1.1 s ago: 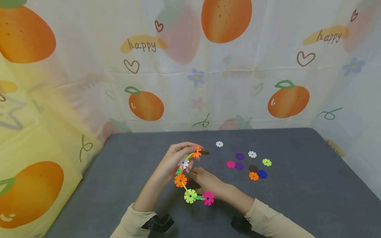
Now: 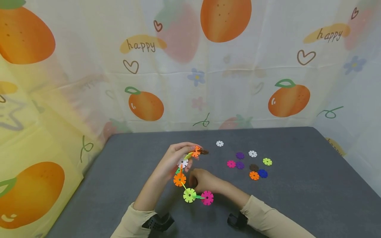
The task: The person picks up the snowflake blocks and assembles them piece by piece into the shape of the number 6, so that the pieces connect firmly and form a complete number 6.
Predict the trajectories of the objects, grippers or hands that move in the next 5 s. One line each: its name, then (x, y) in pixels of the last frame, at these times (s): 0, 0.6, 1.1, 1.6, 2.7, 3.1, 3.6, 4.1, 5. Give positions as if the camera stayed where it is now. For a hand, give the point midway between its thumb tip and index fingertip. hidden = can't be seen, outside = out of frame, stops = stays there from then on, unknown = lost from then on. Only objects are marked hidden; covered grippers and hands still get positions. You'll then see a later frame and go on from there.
multicolored snowflake block chain: (183, 163) (182, 162) (182, 161) (183, 162) (183, 163) (185, 165) (183, 170) (187, 174) (171, 159)
purple snowflake block: hidden (210, 159) (215, 149) (214, 150) (216, 149) (214, 150) (211, 152) (211, 155) (197, 142)
left hand: (194, 147) (193, 147) (193, 147) (193, 148) (194, 147) (196, 149) (199, 155) (202, 157) (184, 145)
right hand: (190, 187) (203, 162) (211, 149) (210, 151) (212, 150) (210, 152) (209, 155) (207, 156) (190, 162)

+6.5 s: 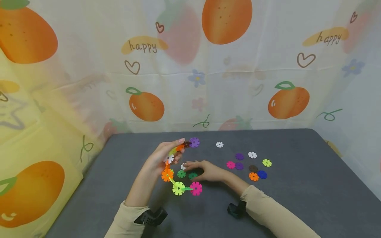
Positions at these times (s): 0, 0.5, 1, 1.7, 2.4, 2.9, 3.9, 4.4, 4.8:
multicolored snowflake block chain: (170, 158) (170, 158) (171, 159) (170, 158) (178, 163) (177, 162) (180, 169) (179, 177) (178, 178)
purple snowflake block: (194, 142) (195, 142) (195, 143) (195, 143) (204, 151) (202, 147) (205, 151) (204, 156) (202, 154)
green snowflake block: hidden hidden (200, 168) (200, 167) (201, 166) (211, 152) (214, 154) (214, 155) (212, 157)
green snowflake block: (181, 174) (181, 174) (180, 175) (187, 177) (197, 179) stops
left hand: (181, 145) (182, 145) (182, 146) (181, 147) (190, 152) (190, 149) (193, 153) stops
right hand: (185, 176) (185, 163) (166, 167) (183, 175) (194, 166) (208, 152) (211, 155) (211, 157) (210, 159)

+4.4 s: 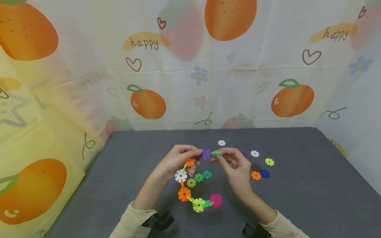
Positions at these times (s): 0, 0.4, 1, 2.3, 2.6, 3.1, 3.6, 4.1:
multicolored snowflake block chain: (181, 176) (180, 176) (190, 186) (182, 176) stops
purple snowflake block: (206, 154) (204, 153) (206, 156) (200, 151) stops
green snowflake block: (217, 153) (214, 156) (214, 156) (207, 150) (207, 151) (205, 149) stops
teal snowflake block: (207, 175) (207, 175) (207, 175) (209, 177) (210, 180) (215, 171) (219, 145) (218, 148)
left hand: (198, 154) (198, 153) (200, 156) (199, 146) (199, 150) (195, 151) (194, 146) (195, 147)
right hand: (213, 155) (212, 157) (212, 159) (204, 181) (205, 180) (208, 172) (216, 145) (214, 149)

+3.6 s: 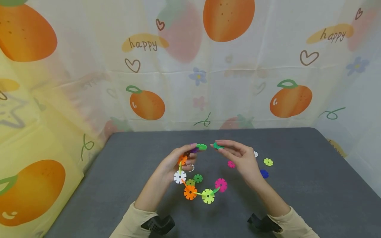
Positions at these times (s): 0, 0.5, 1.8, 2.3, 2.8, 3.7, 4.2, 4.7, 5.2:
multicolored snowflake block chain: (180, 177) (182, 179) (187, 183) (183, 193) (186, 191) (179, 189) (184, 193) (192, 197) (180, 183)
purple snowflake block: (194, 149) (196, 152) (197, 152) (201, 163) (201, 159) (194, 157) (200, 159) (203, 162) (191, 153)
green snowflake block: (202, 147) (204, 148) (206, 151) (211, 160) (212, 158) (204, 153) (210, 158) (213, 160) (200, 149)
teal snowflake block: (217, 146) (216, 148) (216, 148) (220, 159) (220, 156) (226, 151) (220, 157) (219, 161) (207, 148)
left hand: (193, 147) (194, 147) (197, 155) (202, 161) (202, 162) (200, 155) (203, 160) (203, 163) (188, 154)
right hand: (215, 145) (213, 150) (212, 149) (213, 153) (215, 152) (223, 147) (215, 154) (214, 154) (209, 157)

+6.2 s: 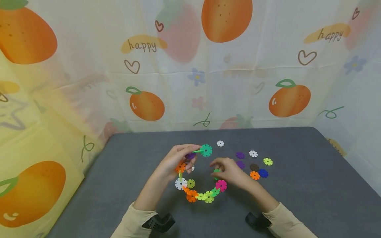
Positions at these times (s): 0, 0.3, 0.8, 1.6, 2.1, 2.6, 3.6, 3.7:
multicolored snowflake block chain: (181, 183) (180, 185) (180, 187) (182, 197) (186, 200) (187, 198) (187, 207) (187, 207)
purple snowflake block: (190, 155) (190, 156) (194, 163) (188, 166) stops
green snowflake block: (198, 151) (198, 151) (203, 160) (198, 160) (196, 159) (198, 160) (194, 160) (194, 160)
teal snowflake block: (206, 150) (206, 150) (210, 158) (204, 157) stops
green snowflake block: (217, 173) (222, 153) (219, 156) (216, 155) (214, 158) (213, 160) (212, 156) (212, 156)
left hand: (196, 149) (196, 148) (202, 156) (199, 157) stops
right hand: (207, 170) (215, 151) (212, 155) (214, 156) (213, 162) (211, 165) (211, 161) (211, 162)

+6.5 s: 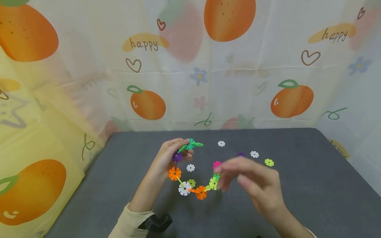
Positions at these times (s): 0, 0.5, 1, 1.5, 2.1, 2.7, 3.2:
multicolored snowflake block chain: (185, 188) (183, 190) (186, 195) (189, 193) (189, 197) (191, 200) (192, 199)
purple snowflake block: (177, 157) (177, 158) (182, 164) (182, 164) (182, 165) (183, 167) (184, 168)
green snowflake block: (183, 149) (182, 150) (186, 155) (184, 158) (186, 158) (187, 159) (188, 160)
teal snowflake block: (190, 144) (190, 146) (195, 152) (192, 149) (193, 151) (194, 152) (196, 153)
green snowflake block: (198, 144) (198, 146) (202, 151) (202, 151) (203, 151) (204, 152) (205, 153)
lime yellow snowflake block: (191, 183) (191, 183) (195, 189) (200, 191) (220, 147) (216, 149) (214, 153)
left hand: (186, 144) (189, 141) (195, 146) (198, 150) (199, 151) (200, 152) (198, 156)
right hand: (228, 157) (201, 178) (196, 189) (195, 190) (216, 151) (213, 152) (211, 157)

